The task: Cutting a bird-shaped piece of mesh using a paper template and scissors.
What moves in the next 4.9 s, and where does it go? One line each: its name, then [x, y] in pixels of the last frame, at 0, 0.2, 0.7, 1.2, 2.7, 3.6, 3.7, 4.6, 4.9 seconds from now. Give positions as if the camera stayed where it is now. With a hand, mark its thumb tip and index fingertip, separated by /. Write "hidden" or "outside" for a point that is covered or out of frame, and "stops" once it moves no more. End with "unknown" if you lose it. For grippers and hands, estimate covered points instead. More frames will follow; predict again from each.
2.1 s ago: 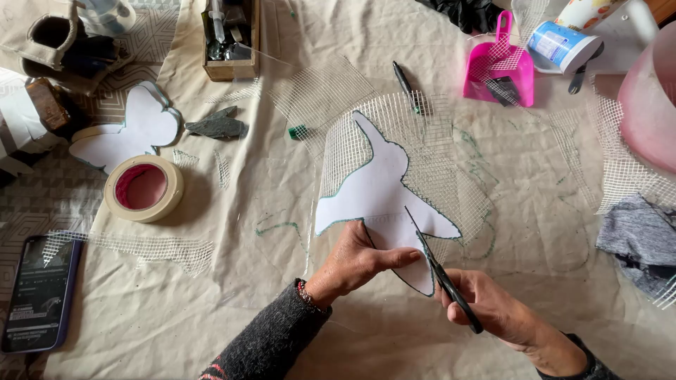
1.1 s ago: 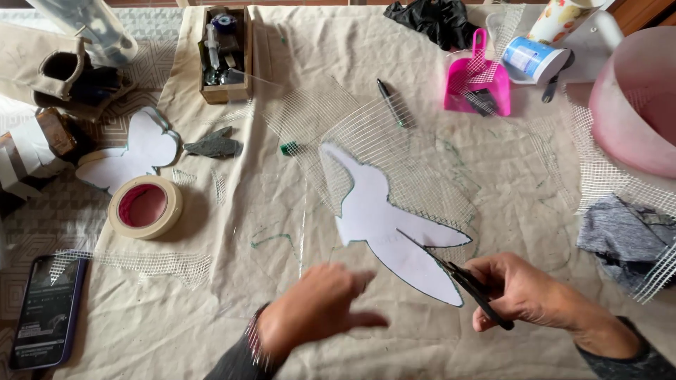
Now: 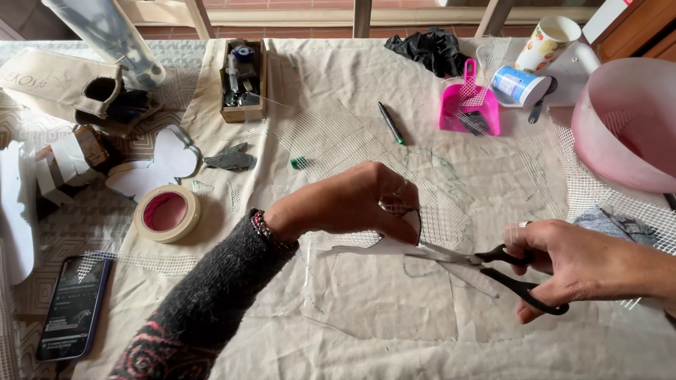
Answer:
black-handled scissors: [475, 262] [470, 252] [468, 254] [498, 204] [423, 223] [422, 212] stops
paper bird template with mesh: [389, 243] [388, 237] [386, 249] [390, 231] [398, 223] [408, 229] [407, 228] [408, 233] [406, 236]
left hand: [409, 239]/[408, 228] [395, 217]/[398, 213] [388, 223]/[386, 202] [382, 201]/[388, 187] [383, 198]/[379, 173] [389, 199]/[377, 168] [390, 200]/[377, 168] [394, 206]/[383, 168] [396, 212]/[389, 167]
right hand: [517, 319]/[529, 273] [488, 310]/[499, 272] [476, 290]/[470, 248] [485, 226]/[493, 232] [420, 267]/[449, 236] [424, 255]/[458, 224] [426, 255]/[460, 224] [430, 256]/[466, 231] [429, 260]/[458, 235]

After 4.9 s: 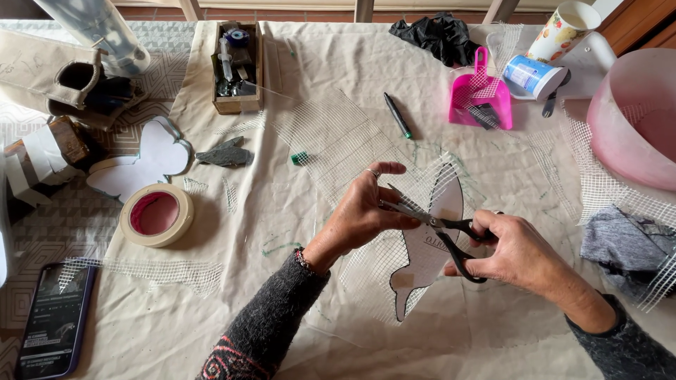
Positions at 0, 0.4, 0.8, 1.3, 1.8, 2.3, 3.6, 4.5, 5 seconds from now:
black-handled scissors: [435, 224] [439, 232] [440, 234] [482, 226] [496, 211] [596, 142] [494, 198] [560, 147] [496, 191]
paper bird template with mesh: [425, 249] [422, 255] [421, 260] [421, 260] [412, 250] [456, 177] [415, 228] [421, 177] [400, 179]
left hand: [414, 223]/[404, 171] [415, 228]/[409, 170] [415, 234]/[415, 175] [415, 234]/[408, 169] [403, 224]/[407, 167] [269, 168]/[367, 144] [343, 215]/[372, 173] [403, 286]/[449, 266] [406, 192]/[404, 204]
right hand: [446, 273]/[477, 245] [456, 272]/[476, 262] [465, 269]/[474, 263] [479, 250]/[483, 248] [433, 258]/[430, 239] [492, 166]/[506, 143] [453, 228]/[476, 209] [456, 165]/[500, 158] [442, 189]/[469, 191]

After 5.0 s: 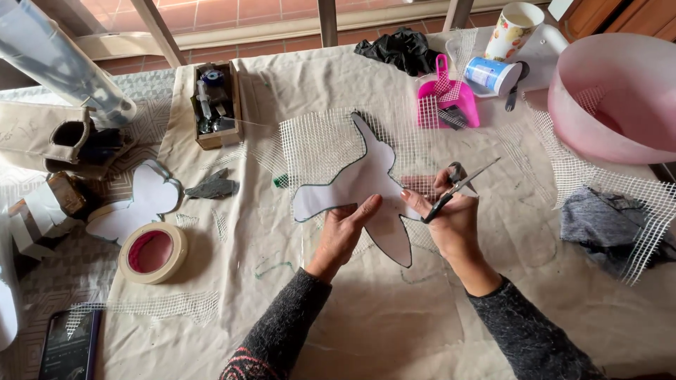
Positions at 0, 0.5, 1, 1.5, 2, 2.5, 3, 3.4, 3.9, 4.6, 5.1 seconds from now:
black-handled scissors: [456, 188] [465, 242] [419, 246] [415, 242] [414, 239] [416, 242] [417, 247] [415, 246] [418, 248] [418, 248] [422, 255]
paper bird template with mesh: [370, 188] [334, 173] [335, 170] [335, 169] [338, 171] [339, 174] [341, 178] [347, 180] [349, 178] [359, 185] [365, 188]
left hand: [378, 199]/[379, 210] [343, 190]/[346, 179] [344, 189]/[347, 177] [341, 189]/[345, 179] [346, 190]/[348, 180] [347, 191]/[348, 179] [352, 191]/[345, 166] [367, 204]/[363, 182] [367, 202]/[363, 183] [378, 213]/[373, 196] [383, 218]/[379, 200]
right hand: [408, 192]/[433, 191] [469, 269]/[447, 269] [449, 288]/[411, 294] [439, 286]/[425, 284] [432, 282]/[425, 278] [438, 288]/[435, 285] [431, 294]/[436, 291] [427, 290]/[433, 285] [428, 295]/[437, 292] [428, 294]/[436, 290] [424, 300]/[434, 296]

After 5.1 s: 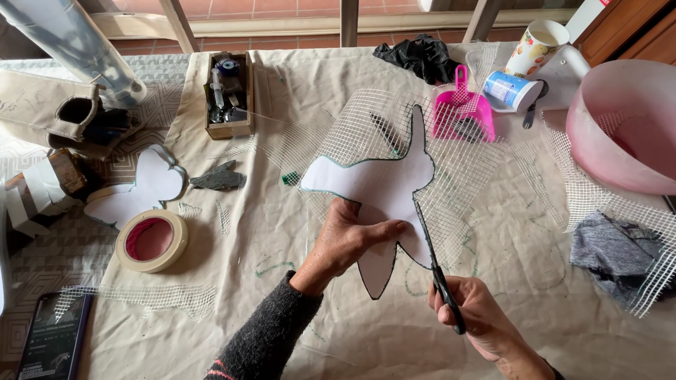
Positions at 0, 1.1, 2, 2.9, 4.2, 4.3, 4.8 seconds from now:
black-handled scissors: [435, 266] [442, 272] [444, 273] [447, 275] [474, 273] [467, 273] [473, 269]
paper bird template with mesh: [386, 192] [404, 205] [408, 214] [407, 224] [424, 251] [415, 252] [430, 245]
left hand: [402, 225]/[399, 206] [416, 245]/[415, 233] [420, 255]/[420, 243] [423, 236]/[424, 228] [229, 208]/[336, 165] [310, 193]/[352, 172] [379, 228]/[383, 215]
right hand: [436, 313]/[444, 309] [441, 314]/[423, 295] [443, 313]/[427, 300] [450, 316]/[422, 302] [507, 320]/[494, 309] [498, 320]/[484, 312] [507, 315]/[462, 298]

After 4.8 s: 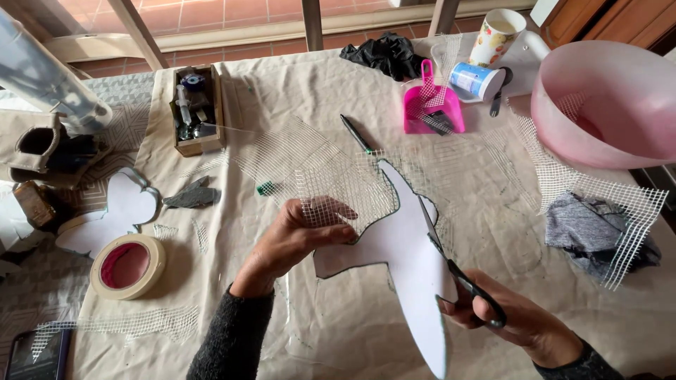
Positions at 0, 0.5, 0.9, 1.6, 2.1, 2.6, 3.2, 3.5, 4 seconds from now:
black-handled scissors: [448, 262] [449, 267] [456, 270] [450, 209] [464, 282] [466, 273] [474, 288] [472, 299] [462, 214]
paper bird template with mesh: [401, 243] [404, 248] [408, 241] [429, 240] [436, 238] [444, 236] [446, 239] [446, 242] [447, 245]
left hand: [349, 231]/[353, 218] [354, 256]/[368, 229] [359, 249]/[369, 229] [383, 258]/[389, 231] [401, 262]/[405, 237] [411, 264]/[413, 249] [406, 260]/[409, 244] [406, 263]/[410, 245] [399, 260]/[404, 242]
right hand: [481, 304]/[441, 291] [482, 309]/[454, 306] [475, 298]/[433, 281] [439, 288]/[425, 297] [446, 285]/[435, 287] [466, 293]/[439, 286] [465, 300]/[445, 287] [468, 305]/[442, 296] [474, 304]/[457, 300]

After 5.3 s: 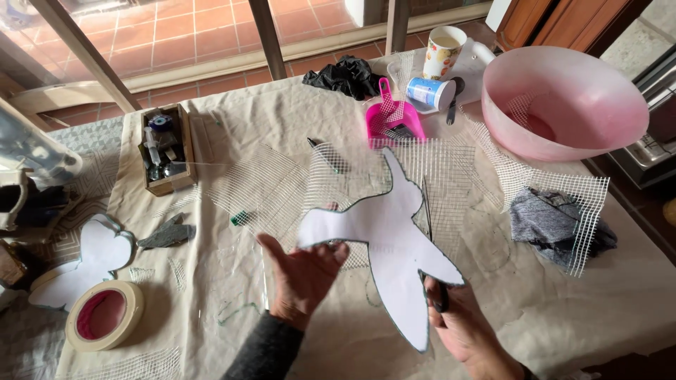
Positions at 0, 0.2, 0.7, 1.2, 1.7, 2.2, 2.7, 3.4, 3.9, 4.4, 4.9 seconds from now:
black-handled scissors: [436, 283] [412, 298] [418, 276] [410, 315] [430, 302] [421, 305] [421, 286] [428, 280] [428, 279] [434, 284] [435, 285]
paper bird template with mesh: [386, 227] [368, 239] [356, 252] [333, 241] [341, 246] [335, 244] [351, 255] [368, 268] [368, 268] [366, 269] [369, 275]
left hand: [263, 229]/[336, 212] [332, 251]/[352, 230] [358, 254]/[361, 241] [332, 245]/[334, 231] [347, 247]/[349, 235] [342, 244]/[345, 234] [356, 256]/[358, 241] [374, 272]/[376, 258] [374, 273]/[376, 258] [372, 274]/[373, 257] [374, 282]/[376, 264]
right hand: [432, 291]/[431, 291] [404, 291]/[402, 300] [421, 316]/[419, 311] [451, 348]/[421, 379] [475, 354]/[441, 370] [464, 344]/[419, 357] [458, 326]/[428, 346] [443, 327]/[430, 329] [447, 331]/[428, 328] [456, 334]/[452, 333] [459, 337]/[448, 333]

